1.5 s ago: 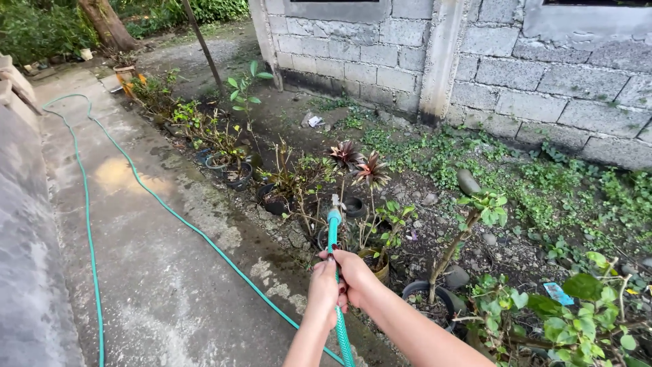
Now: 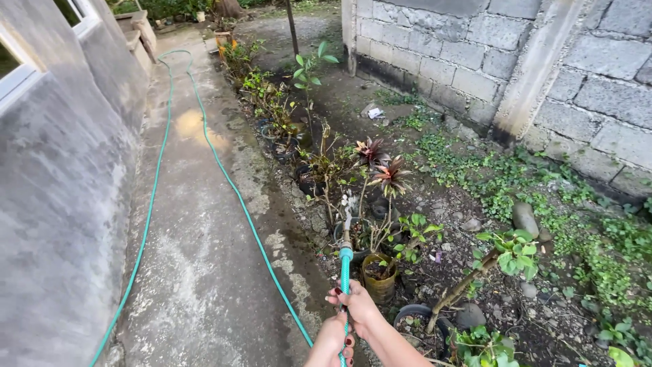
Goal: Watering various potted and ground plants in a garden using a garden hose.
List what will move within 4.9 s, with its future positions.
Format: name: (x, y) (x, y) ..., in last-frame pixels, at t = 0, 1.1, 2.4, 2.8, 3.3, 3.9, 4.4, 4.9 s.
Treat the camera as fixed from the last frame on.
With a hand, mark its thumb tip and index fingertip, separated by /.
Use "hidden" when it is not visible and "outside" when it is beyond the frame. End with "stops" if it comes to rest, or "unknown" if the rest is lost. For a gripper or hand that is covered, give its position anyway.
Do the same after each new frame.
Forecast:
green garden hose: (345, 273) (328, 207) (298, 139) (306, 143) (318, 142) (337, 178) (353, 196) (366, 136)
left hand: (342, 312)/(349, 329) (322, 218)/(334, 230) (294, 144)/(304, 157) (302, 148)/(312, 161) (313, 150)/(323, 163) (331, 186)/(342, 201) (350, 204)/(363, 223) (356, 152)/(371, 169)
right hand: (340, 295)/(336, 284) (339, 219)/(325, 222) (302, 143)/(300, 157) (308, 147)/(307, 161) (319, 148)/(319, 163) (331, 182)/(336, 199) (347, 200)/(354, 221) (359, 141)/(362, 161)

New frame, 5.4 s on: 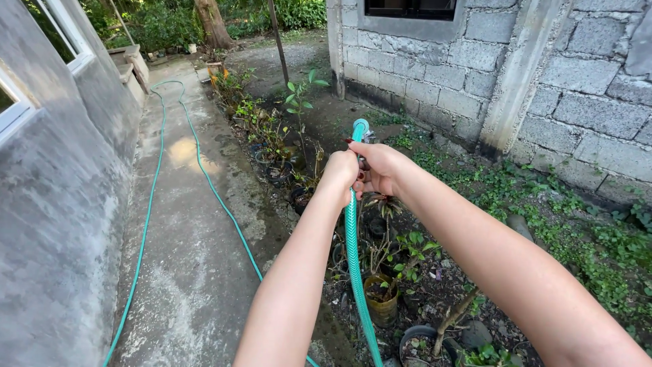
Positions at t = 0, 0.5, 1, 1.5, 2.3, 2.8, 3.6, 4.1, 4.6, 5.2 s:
green garden hose: (358, 139) (365, 166) (383, 174) (383, 192) (359, 213) (357, 223) (335, 203) (342, 208) (360, 260) (367, 322)
left hand: (349, 155)/(364, 167) (352, 179)/(369, 190) (372, 192)/(391, 204) (374, 208)/(390, 220) (348, 224)/(362, 234) (345, 231)/(359, 241) (336, 221)/(351, 232) (334, 221)/(348, 233) (350, 262)/(361, 279) (359, 344)/(373, 353)
right hand: (350, 144)/(355, 160) (356, 169)/(359, 183) (373, 180)/(377, 195) (375, 197)/(378, 212) (349, 216)/(353, 231) (347, 225)/(350, 240) (330, 208)/(332, 224) (333, 212)/(336, 228) (348, 264)/(350, 284) (363, 342)/(356, 357)

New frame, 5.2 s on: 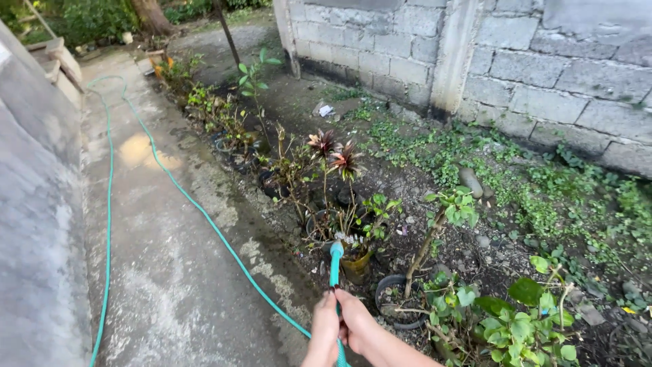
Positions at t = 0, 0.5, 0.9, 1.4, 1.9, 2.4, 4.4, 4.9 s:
green garden hose: (334, 271) (364, 279) (401, 245) (444, 207) (461, 184) (432, 181) outside outside
left hand: (330, 292)/(343, 297) (365, 303)/(368, 296) (398, 265)/(410, 265) (440, 222)/(455, 231) (460, 202)/(473, 218) (434, 202)/(447, 211) outside outside
right hand: (332, 287)/(327, 301) (361, 293)/(356, 309) (401, 254)/(398, 272) (446, 219)/(446, 240) (459, 199)/(458, 220) (438, 193)/(437, 216) unknown

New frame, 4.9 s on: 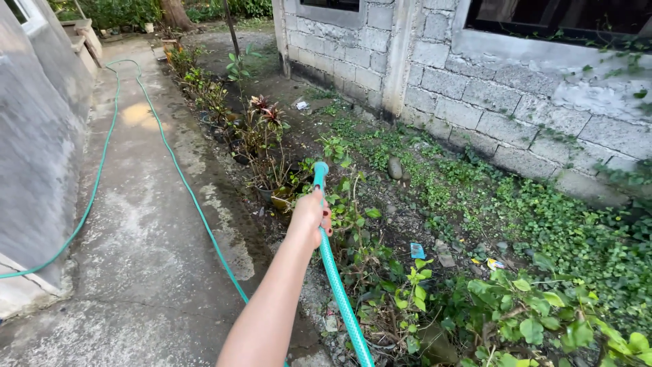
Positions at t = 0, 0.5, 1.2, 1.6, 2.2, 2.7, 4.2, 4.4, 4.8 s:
green garden hose: (319, 183) (336, 233) (332, 256) (338, 250) (339, 202) (335, 170) (288, 168) (282, 163) (282, 161)
left hand: (311, 191)/(320, 203) (332, 245)/(342, 262) (331, 284)/(338, 304) (329, 311)/(341, 330) (326, 226)/(338, 244) (323, 195)/(334, 213) (285, 184)/(291, 200) (273, 180)/(284, 196) (272, 176)/(283, 194)

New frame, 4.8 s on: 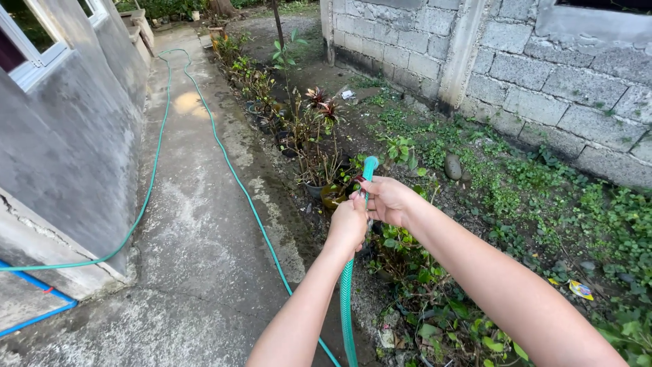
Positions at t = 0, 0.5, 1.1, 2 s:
green garden hose: (367, 176) (402, 113) (424, 78) (408, 94)
left hand: (358, 196)/(370, 218) (392, 136)/(402, 155) (419, 102)/(424, 122) (405, 112)/(407, 129)
right hand: (360, 181)/(356, 183) (394, 122)/(387, 123) (415, 90)/(410, 90) (401, 104)/(395, 103)

